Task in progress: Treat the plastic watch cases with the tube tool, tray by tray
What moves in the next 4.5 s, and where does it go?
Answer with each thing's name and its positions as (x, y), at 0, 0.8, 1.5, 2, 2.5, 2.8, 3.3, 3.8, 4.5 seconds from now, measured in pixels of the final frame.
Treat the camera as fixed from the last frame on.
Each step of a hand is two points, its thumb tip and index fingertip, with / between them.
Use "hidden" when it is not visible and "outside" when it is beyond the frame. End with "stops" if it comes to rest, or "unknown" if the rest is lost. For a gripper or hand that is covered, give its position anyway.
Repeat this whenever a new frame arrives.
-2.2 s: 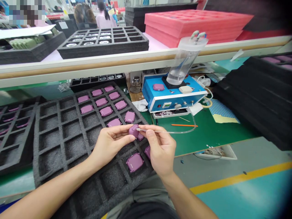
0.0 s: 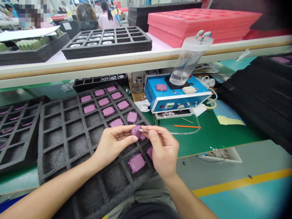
metal-tipped tube tool: (146, 131) (145, 131) (145, 138) (146, 144) (147, 141) (147, 141) (147, 134) stops
purple watch case: (136, 131) (136, 132) (102, 119) (94, 124) stops
purple watch case: hidden hidden hidden hidden (22, 132) (60, 116) (137, 134) stops
left hand: (142, 139)/(139, 127) (142, 139)/(140, 127) (100, 119)/(108, 114) unknown
right hand: (151, 131)/(147, 129) (150, 131)/(146, 129) (151, 136)/(150, 135) (149, 143)/(148, 141) (149, 139)/(150, 136) (150, 139)/(151, 135) (153, 135)/(149, 133) stops

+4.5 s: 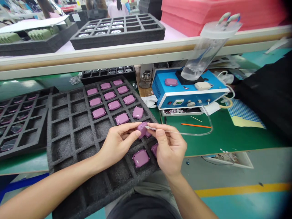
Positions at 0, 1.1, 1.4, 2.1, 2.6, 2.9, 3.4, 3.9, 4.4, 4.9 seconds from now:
metal-tipped tube tool: (151, 128) (152, 128) (152, 128) (152, 128) (150, 128) (150, 134) (150, 136) (150, 138) (156, 130) (152, 128)
purple watch case: (142, 129) (142, 129) (142, 129) (142, 129) (140, 128) (127, 125) (103, 131) stops
purple watch case: hidden hidden hidden hidden hidden hidden hidden (8, 147) (138, 124) (141, 127)
left hand: (144, 133)/(147, 125) (144, 131)/(145, 123) (144, 131)/(145, 124) (144, 131)/(145, 123) (146, 133)/(147, 124) (122, 126)/(130, 118) (60, 126)/(68, 119) (12, 151)/(11, 145) (140, 129)/(141, 119) (145, 132)/(145, 123)

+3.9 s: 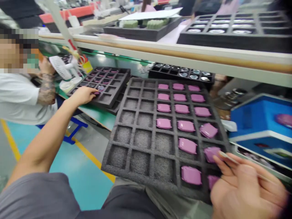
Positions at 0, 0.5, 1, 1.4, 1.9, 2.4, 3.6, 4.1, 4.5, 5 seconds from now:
metal-tipped tube tool: (230, 159) (248, 157) (241, 151) (240, 150) (239, 150) (239, 150) (226, 149) (231, 148) (241, 148) (238, 148)
purple watch case: (96, 93) (215, 136) (223, 142) (223, 143) (223, 142) (223, 143) (217, 144) (222, 142) (225, 141) (223, 140)
left hand: (97, 97)/(98, 92) (219, 142)/(221, 133) (232, 151)/(227, 140) (228, 151)/(229, 141) (227, 151)/(230, 142) (227, 150)/(229, 141) (227, 154)/(230, 148) (229, 151)/(231, 143) (233, 151)/(232, 140) (229, 150)/(231, 141)
right hand: (243, 160)/(242, 164) (267, 164)/(254, 160) (254, 158)/(245, 151) (252, 158)/(244, 151) (252, 158)/(244, 151) (252, 157)/(245, 151) (239, 154)/(227, 148) (241, 153)/(229, 146) (253, 153)/(238, 145) (250, 154)/(239, 147)

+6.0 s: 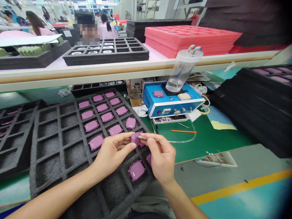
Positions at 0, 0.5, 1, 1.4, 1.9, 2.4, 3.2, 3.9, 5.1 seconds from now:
metal-tipped tube tool: (144, 138) (144, 138) (144, 138) (144, 138) (144, 138) (144, 138) (145, 137) (143, 146) (146, 147)
purple watch case: (136, 139) (135, 139) (135, 139) (136, 139) (135, 139) (135, 139) (135, 138) (110, 165) (106, 172)
left hand: (138, 144)/(140, 134) (139, 144)/(140, 134) (140, 144)/(140, 134) (140, 144)/(140, 134) (140, 144)/(140, 134) (139, 144)/(140, 134) (140, 145)/(140, 135) (107, 170)/(114, 158) outside
right hand: (149, 139)/(144, 136) (149, 139)/(144, 136) (149, 139)/(144, 136) (149, 138)/(144, 136) (149, 138)/(144, 136) (149, 138)/(144, 136) (148, 138)/(144, 136) (148, 145)/(146, 142) (150, 144)/(147, 140)

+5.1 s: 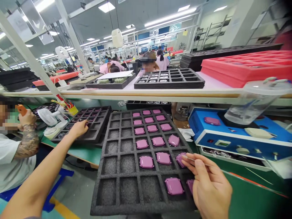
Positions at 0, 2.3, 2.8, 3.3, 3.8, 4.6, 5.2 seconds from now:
metal-tipped tube tool: (191, 161) hidden hidden (194, 160) (200, 156) stops
purple watch case: (87, 124) hidden hidden (183, 154) (188, 152) stops

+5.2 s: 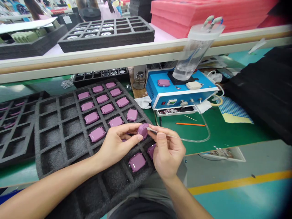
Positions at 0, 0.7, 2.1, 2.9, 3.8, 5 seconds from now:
metal-tipped tube tool: (153, 131) (152, 131) (151, 133) (150, 131) (155, 137) hidden
purple watch case: (143, 131) (144, 130) (144, 131) (141, 130) (134, 120) (137, 174)
left hand: (145, 137)/(147, 126) (144, 137)/(147, 127) (143, 139)/(146, 129) (143, 137)/(146, 128) (121, 130)/(130, 121) (13, 132)/(11, 131)

